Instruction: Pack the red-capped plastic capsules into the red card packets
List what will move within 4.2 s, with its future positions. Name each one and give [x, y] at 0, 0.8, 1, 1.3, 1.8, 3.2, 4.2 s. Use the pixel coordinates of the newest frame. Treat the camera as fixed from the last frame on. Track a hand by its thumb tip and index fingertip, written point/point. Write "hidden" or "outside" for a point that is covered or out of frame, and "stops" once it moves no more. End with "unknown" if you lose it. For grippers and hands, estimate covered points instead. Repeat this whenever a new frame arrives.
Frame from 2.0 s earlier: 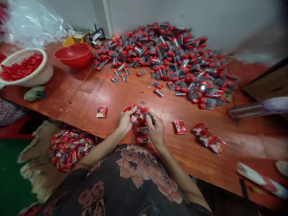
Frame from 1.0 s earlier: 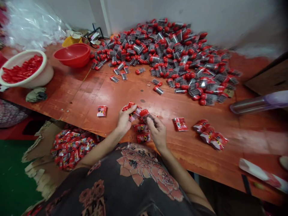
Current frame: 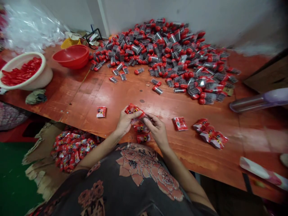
stack of red card packets: [130, 110] [130, 111] [131, 111] [130, 113] [129, 113] [132, 112] [134, 116]
red card packet: [136, 110] [136, 110] [137, 110] [137, 112] [137, 113] [139, 109] [142, 115]
left hand: [141, 111]/[136, 108] [143, 114]/[137, 112] [145, 115]/[140, 111] [145, 115]/[137, 112] [139, 110]/[136, 113] [144, 116]/[139, 111] [146, 119]/[141, 114]

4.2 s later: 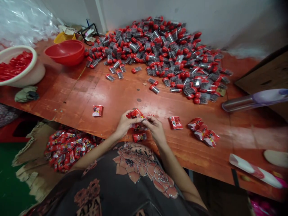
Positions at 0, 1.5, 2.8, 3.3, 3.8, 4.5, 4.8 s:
stack of red card packets: [130, 115] [128, 105] [126, 105] [127, 105] [128, 108] [128, 110] [127, 111]
red-capped plastic capsule: [154, 89] [145, 100] [141, 111] [144, 111] [142, 114] stops
left hand: [142, 119]/[138, 113] [131, 97]/[129, 98] [133, 98]/[129, 101] [136, 104]/[133, 102] [140, 113]/[136, 106] [141, 112]/[135, 108] [137, 110]/[134, 109]
right hand: [142, 121]/[142, 116] [144, 104]/[146, 94] [140, 114]/[142, 104] [142, 115]/[145, 105] [141, 118]/[142, 108] stops

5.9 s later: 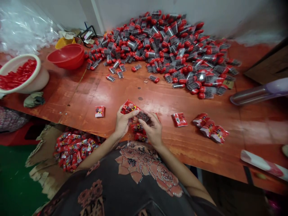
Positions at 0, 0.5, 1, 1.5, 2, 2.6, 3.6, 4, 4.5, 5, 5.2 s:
stack of red card packets: [126, 110] [127, 111] [129, 113] [131, 114] [131, 108] [129, 101] [130, 105] [131, 106] [129, 107] stops
red-capped plastic capsule: [142, 116] [141, 114] [142, 116] [140, 115] [141, 107] hidden hidden hidden hidden hidden hidden
red-capped plastic capsule: [154, 79] [154, 79] [154, 79] [154, 79] [154, 79] [150, 80] [143, 110] [143, 112] [146, 114] [147, 115] [148, 116]
red card packet: [131, 107] [133, 109] [136, 112] [139, 114] [141, 107] [138, 111] hidden hidden hidden hidden hidden
left hand: [138, 111]/[132, 109] [139, 114]/[134, 109] [140, 116]/[134, 106] [139, 116]/[136, 109] [137, 104]/[134, 101] [133, 95]/[131, 96] [138, 99]/[134, 102] [143, 107]/[138, 105] [137, 103]/[134, 106] [142, 108]/[138, 106] [143, 111]/[138, 107]
right hand: [141, 120]/[142, 110] [142, 120]/[141, 109] [141, 121]/[142, 117] [145, 119]/[145, 117] [139, 108]/[137, 101] [151, 83]/[151, 82] [143, 113]/[141, 104] [143, 116]/[141, 104] [144, 116]/[142, 110] stops

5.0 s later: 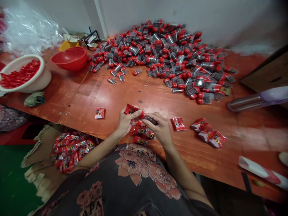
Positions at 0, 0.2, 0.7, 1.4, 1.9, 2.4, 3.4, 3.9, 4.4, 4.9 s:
stack of red card packets: [130, 111] [130, 111] [129, 112] [131, 113] [131, 111] [131, 113] [130, 113] [128, 112] [131, 115] [128, 117]
red-capped plastic capsule: [147, 118] [148, 119] [148, 118] [148, 119] [148, 119] [149, 119] [147, 119] [146, 118] [145, 117] [141, 118]
left hand: [142, 111]/[138, 109] [143, 114]/[138, 110] [140, 113]/[138, 113] [143, 117]/[139, 118] [143, 113]/[137, 117] [143, 114]/[139, 116] [141, 115]/[138, 113] [141, 113]/[136, 113] [143, 117]/[139, 115] [139, 118]/[135, 118]
right hand: [144, 120]/[142, 115] [144, 121]/[142, 115] [144, 120]/[144, 114] [145, 121]/[144, 116] [143, 121]/[143, 114] [144, 120]/[145, 114] [143, 121]/[146, 111] [142, 122]/[145, 113] [142, 122]/[144, 110] [141, 124]/[143, 119]

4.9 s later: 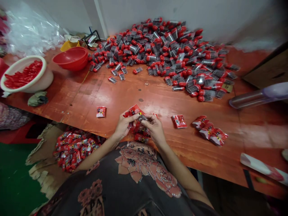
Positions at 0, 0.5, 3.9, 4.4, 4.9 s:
stack of red card packets: [128, 115] [130, 121] [89, 81] hidden hidden
red card packet: [137, 112] [140, 118] hidden hidden hidden
bunch of red-capped capsules: [132, 52] [132, 52] [132, 52] [132, 52] [126, 60]
left hand: [139, 115]/[136, 115] [138, 124]/[133, 112] [90, 75]/[88, 72] unknown
right hand: [141, 121]/[143, 117] [140, 128]/[143, 126] [129, 63]/[131, 59] [129, 44]/[133, 36] [132, 61]/[134, 55]

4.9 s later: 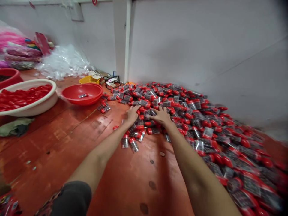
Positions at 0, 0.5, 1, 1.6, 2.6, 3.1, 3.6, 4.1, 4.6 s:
stack of red card packets: hidden hidden [129, 212] outside outside outside outside outside outside
bunch of red-capped capsules: [144, 122] [152, 150] [152, 172] [145, 169] stops
red-capped plastic capsule: hidden hidden hidden hidden [132, 190] outside outside outside outside
left hand: [136, 113]/[141, 105] [148, 140]/[156, 130] [138, 206]/[137, 175] outside outside outside outside outside outside
right hand: [148, 116]/[151, 109] [157, 145]/[159, 133] outside/[161, 201] outside [135, 190]/[132, 182] outside outside outside outside

